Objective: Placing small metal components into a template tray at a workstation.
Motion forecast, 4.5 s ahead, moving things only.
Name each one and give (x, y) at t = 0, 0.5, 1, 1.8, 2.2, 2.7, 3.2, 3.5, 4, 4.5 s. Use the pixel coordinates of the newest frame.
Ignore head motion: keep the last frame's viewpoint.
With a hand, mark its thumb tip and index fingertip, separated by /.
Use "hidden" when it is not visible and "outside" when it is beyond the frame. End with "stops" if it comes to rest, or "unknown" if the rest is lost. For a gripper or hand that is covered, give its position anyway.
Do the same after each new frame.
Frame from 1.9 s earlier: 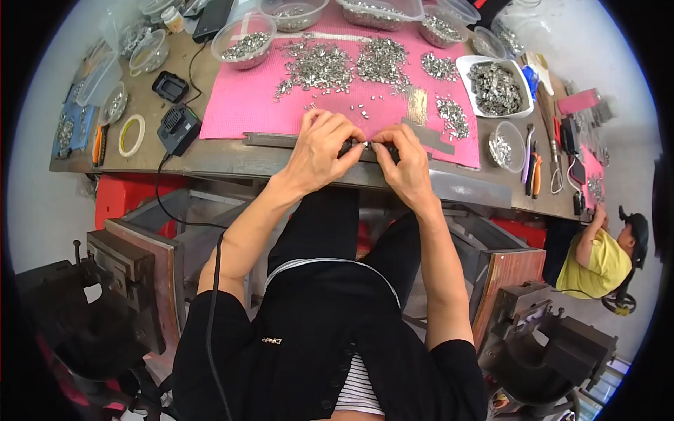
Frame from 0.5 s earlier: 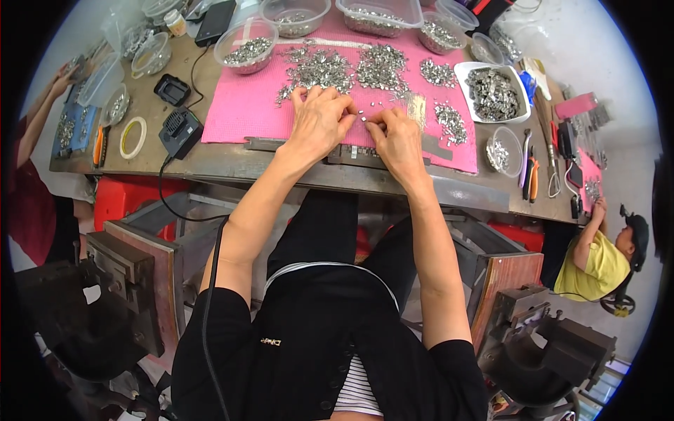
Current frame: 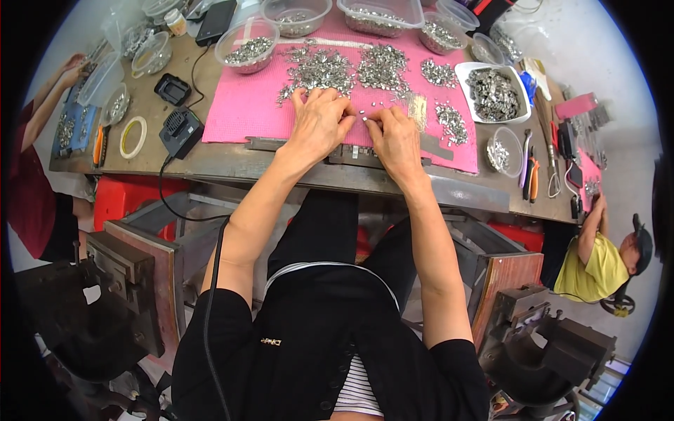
left hand: (350, 119)/(347, 115) (351, 117)/(349, 112) (369, 152)/(367, 145) (367, 123)/(352, 92) unknown
right hand: (367, 121)/(373, 117) (368, 116)/(373, 111) (382, 156)/(387, 147) (395, 152)/(396, 133) (375, 113)/(370, 92) (383, 125)/(364, 113) (376, 124)/(378, 117) (369, 122)/(377, 119) (372, 121)/(375, 118) (350, 105)/(354, 101)

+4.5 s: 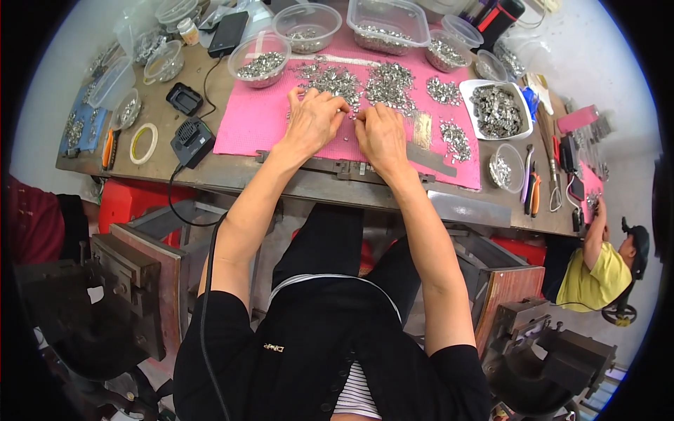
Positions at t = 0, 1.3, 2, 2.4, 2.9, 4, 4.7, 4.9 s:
left hand: (341, 113)/(343, 108) (381, 164)/(380, 158) (363, 124)/(353, 119) (357, 121)/(349, 119) (355, 123)/(350, 121) (373, 166)/(376, 155) (268, 167)/(261, 147) (264, 169)/(258, 143)
right hand: (357, 122)/(361, 118) (399, 173)/(402, 166) (387, 132)/(390, 130) (404, 170)/(406, 169) (379, 120)/(381, 117) (406, 170)/(407, 165) (377, 168)/(398, 157) (376, 167)/(400, 153)

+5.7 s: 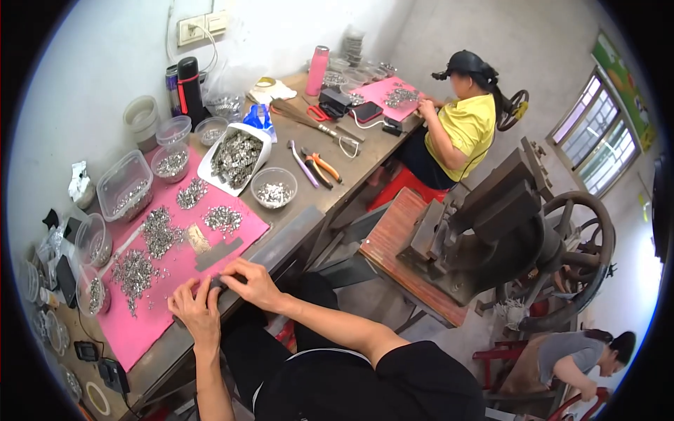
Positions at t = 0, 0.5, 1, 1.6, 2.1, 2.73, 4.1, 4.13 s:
hinged dark steel template tray: (211, 286) (204, 301) (203, 303) (202, 304) (201, 303) (200, 301) (193, 308) (193, 308)
left hand: (215, 290)/(207, 278) (225, 291)/(207, 274) (224, 292)/(207, 276) (224, 292)/(206, 276) (215, 294)/(199, 280) (216, 294)/(198, 279) (187, 282)/(177, 271) (182, 274)/(172, 263)
right hand: (226, 279)/(225, 273) (222, 201)/(219, 196) (211, 194)/(215, 190) (212, 231)/(211, 229) (215, 257)/(214, 254) (219, 278)/(219, 275) (218, 269)/(214, 266) (211, 260)/(207, 256)

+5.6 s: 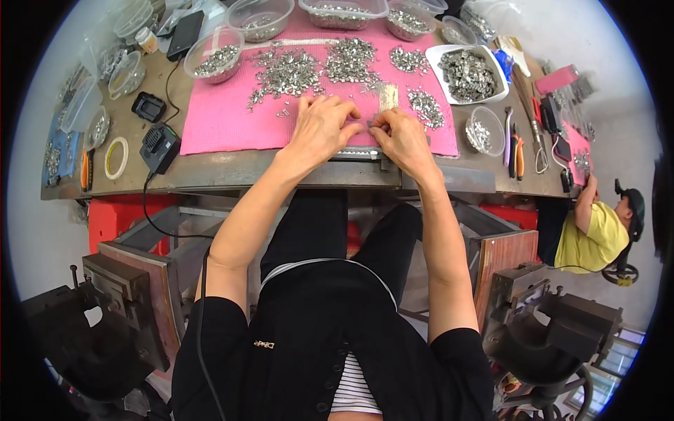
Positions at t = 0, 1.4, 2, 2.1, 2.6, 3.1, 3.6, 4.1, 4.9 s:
left hand: (355, 125)/(353, 118) (338, 122)/(336, 118) (356, 147)/(356, 143) (355, 148)/(355, 144) (359, 154)/(361, 148) (359, 160)/(357, 137) (349, 159)/(354, 128) (352, 158)/(357, 134) (383, 125)/(387, 120)
right hand: (373, 130)/(377, 124) (354, 124)/(365, 121) (387, 134)/(387, 135) (388, 136)/(389, 136) (385, 142)/(387, 141) (377, 146)/(379, 144) (362, 151)/(366, 146) (391, 141)/(389, 127) (405, 139)/(403, 131)

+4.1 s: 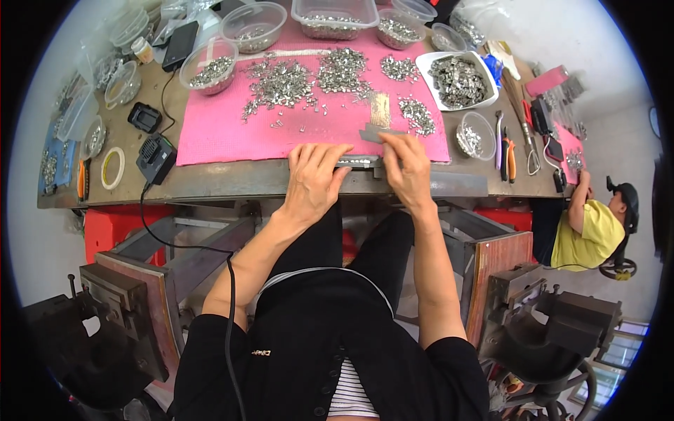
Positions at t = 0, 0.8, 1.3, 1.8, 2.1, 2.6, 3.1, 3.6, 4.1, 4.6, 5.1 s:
left hand: (345, 167)/(350, 143) (375, 133)/(379, 128) (370, 127)/(369, 123) (349, 156)/(348, 153) (347, 157)/(348, 153) (350, 163)/(350, 157) (347, 164)/(349, 154) (344, 167)/(351, 150) (345, 168)/(349, 147) (345, 168)/(350, 143) (287, 138)/(285, 126)
right hand: (383, 149)/(381, 135) (397, 146)/(395, 138) (389, 132)/(395, 129) (390, 132)/(395, 128) (394, 142)/(395, 139) (367, 157)/(369, 153) (365, 159)/(367, 155) (386, 128)/(392, 127) (367, 153)/(372, 152) (362, 157)/(365, 155) (365, 161)/(361, 151)

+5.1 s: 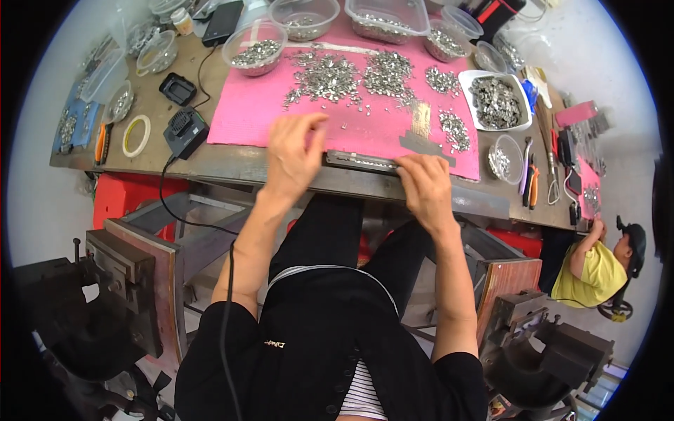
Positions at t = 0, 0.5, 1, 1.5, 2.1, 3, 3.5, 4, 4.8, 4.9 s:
left hand: (327, 133)/(326, 121) (319, 119)/(313, 116) (316, 134)/(318, 129) (318, 134)/(318, 130) (350, 153)/(349, 147) (352, 165)/(355, 154) (314, 115)/(309, 112) (330, 118)/(327, 112) (334, 125)/(333, 121) (345, 135)/(345, 131)
right hand: (400, 168)/(398, 157) (371, 107)/(370, 103) (371, 160)/(373, 156) (369, 167)/(367, 159) (345, 127)/(347, 123) (374, 151)/(377, 147) (371, 163)/(374, 160) (372, 163)/(376, 159) (361, 100)/(368, 98) (363, 102)/(368, 100)

